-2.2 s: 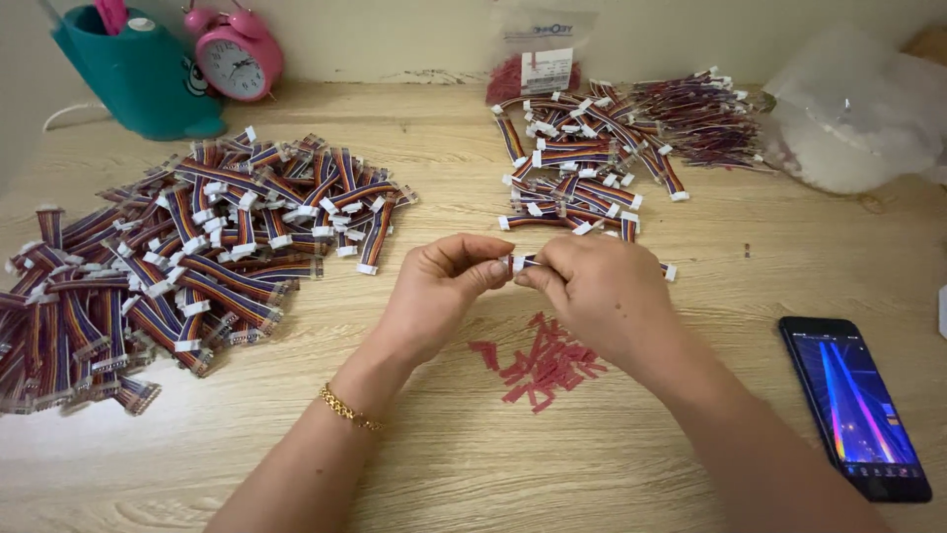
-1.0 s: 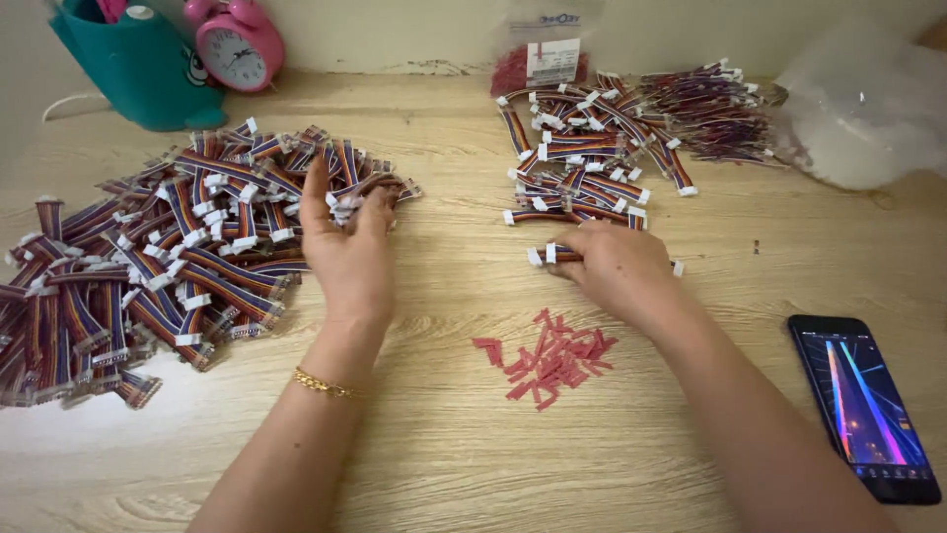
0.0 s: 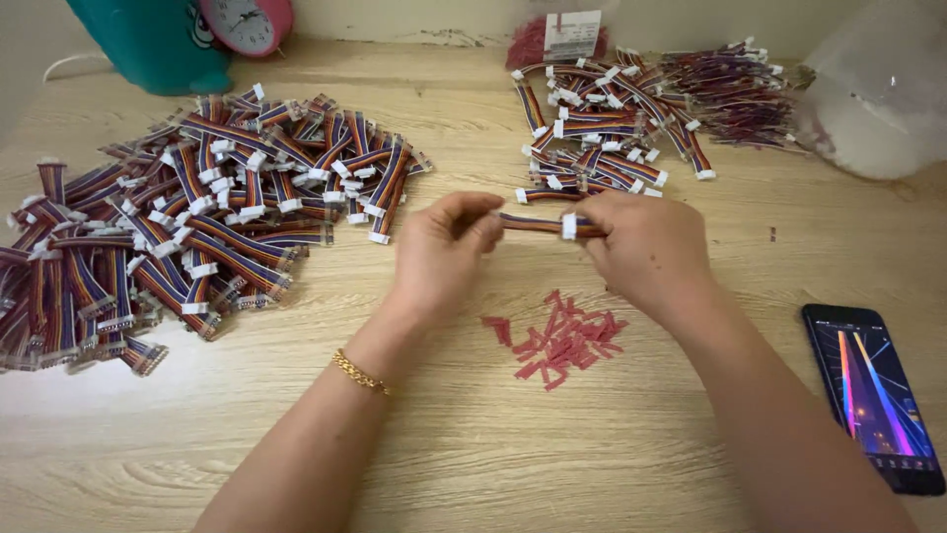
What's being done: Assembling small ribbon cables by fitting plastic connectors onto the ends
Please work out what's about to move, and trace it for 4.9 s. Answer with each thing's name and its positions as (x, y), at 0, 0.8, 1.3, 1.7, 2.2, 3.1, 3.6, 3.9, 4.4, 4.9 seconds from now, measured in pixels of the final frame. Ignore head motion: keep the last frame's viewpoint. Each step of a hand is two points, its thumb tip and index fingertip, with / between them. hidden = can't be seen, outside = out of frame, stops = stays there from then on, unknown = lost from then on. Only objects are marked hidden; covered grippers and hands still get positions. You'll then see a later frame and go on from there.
striped ribbon cable with white connector: (589, 227) (568, 285) (594, 238) (594, 235) (564, 265) (589, 246) (604, 250) (581, 247) (573, 240) (568, 248)
striped ribbon cable with white connector: (530, 224) (520, 208) (524, 207) (533, 229) (551, 241) (549, 236) (555, 240) (551, 231) (542, 238) (543, 243)
left hand: (500, 222)/(498, 202) (478, 209)/(476, 191) (482, 210)/(479, 194) (515, 226)/(510, 212) (531, 239)/(519, 209) (529, 232)/(509, 198) (537, 240)/(523, 210) (524, 232)/(513, 201) (533, 235)/(531, 212) (540, 246)/(542, 226)
right hand: (592, 236)/(576, 219) (567, 304)/(572, 290) (561, 258)/(552, 248) (558, 240)/(550, 228) (557, 270)/(540, 199) (558, 260)/(548, 219) (550, 247)/(545, 222) (538, 256)/(542, 210) (567, 243)/(578, 248) (561, 244)/(569, 253)

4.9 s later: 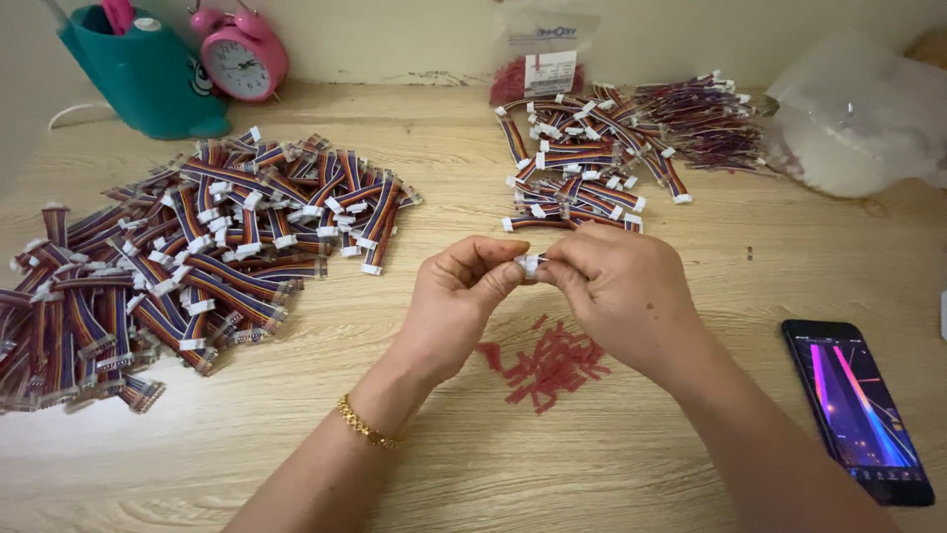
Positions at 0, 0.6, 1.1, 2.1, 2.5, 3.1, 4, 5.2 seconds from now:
striped ribbon cable with white connector: (547, 268) (626, 251) (600, 288) (641, 193) (638, 194) (576, 251) (548, 294) (534, 327)
striped ribbon cable with white connector: (525, 264) (354, 155) (324, 186) stops
striped ribbon cable with white connector: hidden (606, 280) (589, 288) (570, 231) (552, 229) (515, 236) (496, 207) (505, 213)
left hand: (523, 267)/(524, 248) (343, 183)/(330, 166) (416, 213)/(402, 177) (532, 274)/(526, 228) (523, 268)/(527, 253) (478, 231)/(486, 213) (449, 221)/(449, 202) (458, 226)/(459, 208)
right hand: (541, 264)/(549, 272) (623, 279)/(617, 254) (599, 329)/(580, 280) (596, 203)/(605, 191) (596, 190)/(597, 182) (550, 281)/(551, 274) (562, 306)/(548, 298) (534, 346)/(538, 333)

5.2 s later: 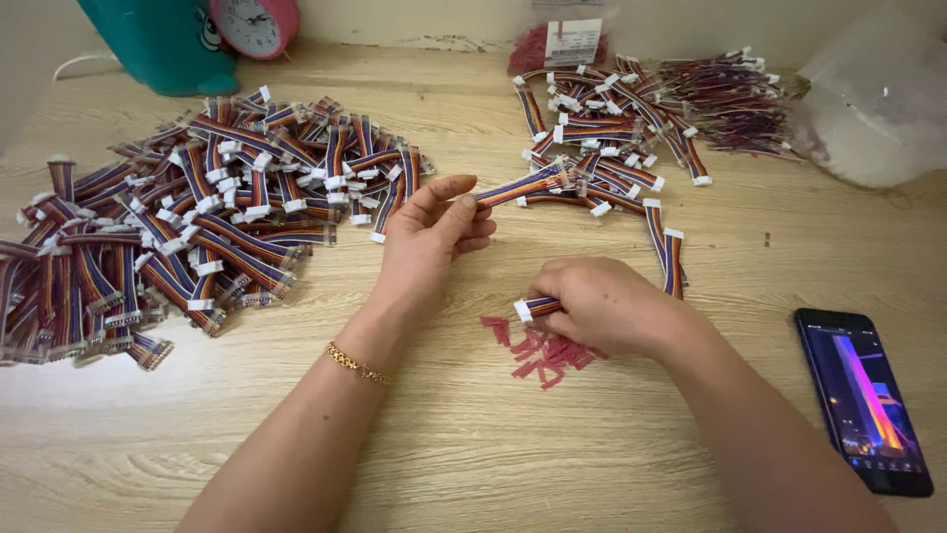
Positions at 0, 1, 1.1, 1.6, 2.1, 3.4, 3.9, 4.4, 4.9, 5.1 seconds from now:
striped ribbon cable with white connector: (542, 306) (562, 253) (559, 256) (578, 246) (581, 246) (568, 237) (564, 243) (558, 246) stops
striped ribbon cable with white connector: (518, 188) (548, 236) (547, 238) (545, 238) (544, 241) (533, 235) (535, 239) (538, 242) (529, 236) (534, 234)
left hand: (469, 200)/(471, 182) (526, 235)/(517, 214) (531, 237)/(517, 211) (529, 237)/(513, 201) (526, 234)/(518, 198) (512, 231)/(506, 201) (525, 238)/(527, 220) (531, 246)/(534, 230) (518, 232)/(523, 216) (520, 233)/(525, 217)
right hand: (541, 325)/(546, 312) (550, 251)/(536, 212) (558, 265)/(539, 203) (538, 255)/(536, 220) (547, 257)/(541, 227) (532, 262)/(529, 210) (559, 242)/(572, 243) (550, 242)/(556, 249) (556, 240)/(561, 244) (547, 243)/(556, 247)

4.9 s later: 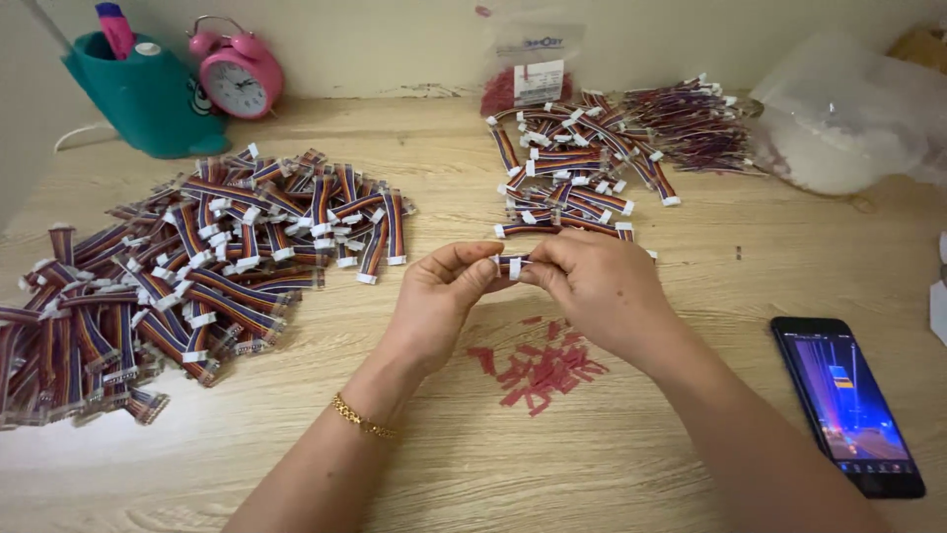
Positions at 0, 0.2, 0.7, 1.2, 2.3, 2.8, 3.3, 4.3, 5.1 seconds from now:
striped ribbon cable with white connector: (531, 268) (526, 272) (611, 220) (640, 243) (541, 306) (551, 283) (576, 297) (560, 285) (551, 298)
striped ribbon cable with white connector: (505, 265) (509, 263) (388, 175) hidden hidden hidden hidden hidden hidden
striped ribbon cable with white connector: (626, 235) (626, 235) (642, 263) (655, 285) (503, 253) (491, 246) (499, 253) (500, 258) (517, 297)
left hand: (494, 262)/(499, 246) (497, 262)/(501, 247) (370, 206)/(367, 191) (405, 220)/(384, 184) (477, 279)/(471, 256) (467, 275)/(462, 252) (473, 280)/(470, 256) (481, 284)/(481, 262) (505, 299)/(492, 267)
right hand: (527, 267)/(534, 270) (520, 271)/(530, 273) (594, 247)/(605, 215) (625, 264)/(645, 247) (532, 324)/(538, 312) (542, 300)/(546, 290) (561, 316)/(565, 308) (524, 300)/(517, 284) (520, 309)/(516, 279)

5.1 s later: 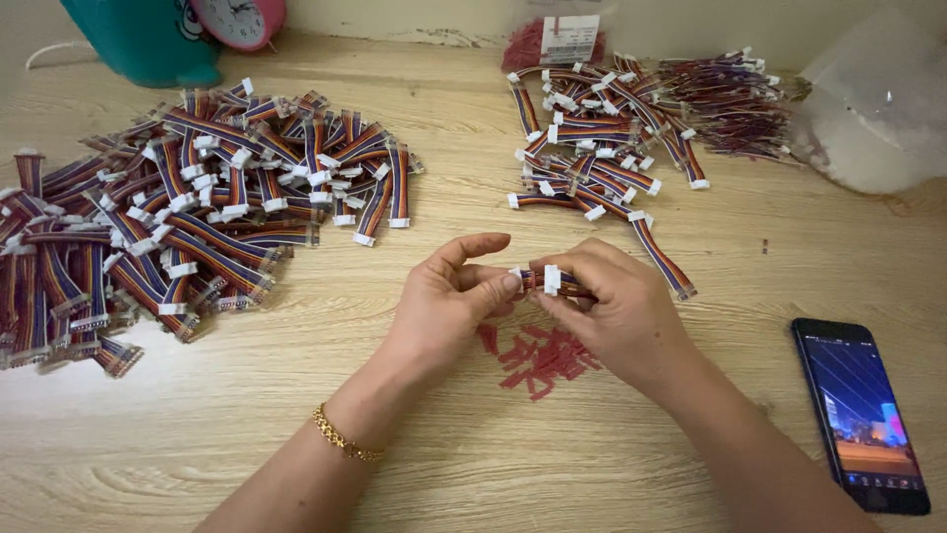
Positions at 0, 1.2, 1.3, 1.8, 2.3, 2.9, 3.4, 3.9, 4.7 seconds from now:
striped ribbon cable with white connector: (571, 284) (562, 300) (556, 306) (564, 295) (559, 303) (557, 286) (549, 285) (549, 289) (557, 283)
left hand: (517, 280)/(505, 243) (520, 287)/(510, 250) (522, 289)/(510, 250) (520, 288)/(505, 243) (518, 292)/(503, 249) (502, 271)/(488, 232) (508, 281)/(503, 243) (526, 293)/(529, 271) (511, 277)/(507, 250)
right hand: (536, 293)/(535, 260) (552, 299)/(524, 272) (554, 302)/(523, 275) (553, 296)/(532, 271) (550, 299)/(524, 277) (519, 307)/(533, 244) (541, 282)/(548, 281) (545, 280)/(542, 287) (525, 296)/(525, 262)

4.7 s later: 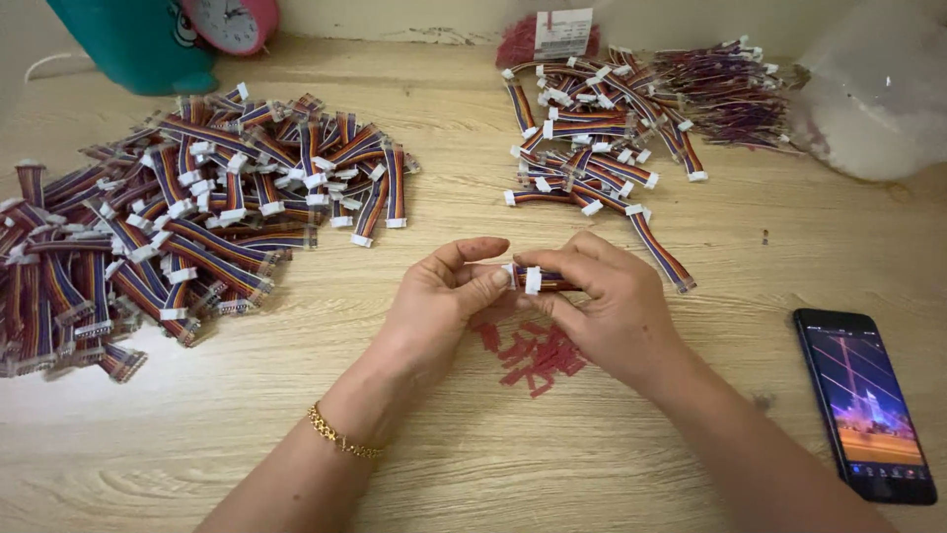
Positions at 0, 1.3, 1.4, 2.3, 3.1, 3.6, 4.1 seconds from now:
striped ribbon cable with white connector: (553, 280) (536, 280) (537, 280) (553, 281) (558, 266) (551, 262) (673, 231)
striped ribbon cable with white connector: (521, 275) (519, 277) (520, 277) (522, 281) (520, 269) (507, 260) (372, 195)
striped ribbon cable with white connector: (658, 249) (658, 249) (658, 249) (658, 249) (658, 249) (658, 249) (661, 227)
left hand: (508, 274)/(504, 247) (505, 276)/(509, 259) (509, 277)/(514, 259) (518, 280)/(521, 258) (514, 268)/(518, 250) (497, 261)/(499, 234) (354, 198)/(331, 155)
right hand: (522, 293)/(521, 259) (524, 292)/(537, 287) (525, 290)/(536, 287) (533, 279)/(541, 276) (537, 263)/(546, 257) (530, 272)/(535, 252) (659, 243)/(679, 233)

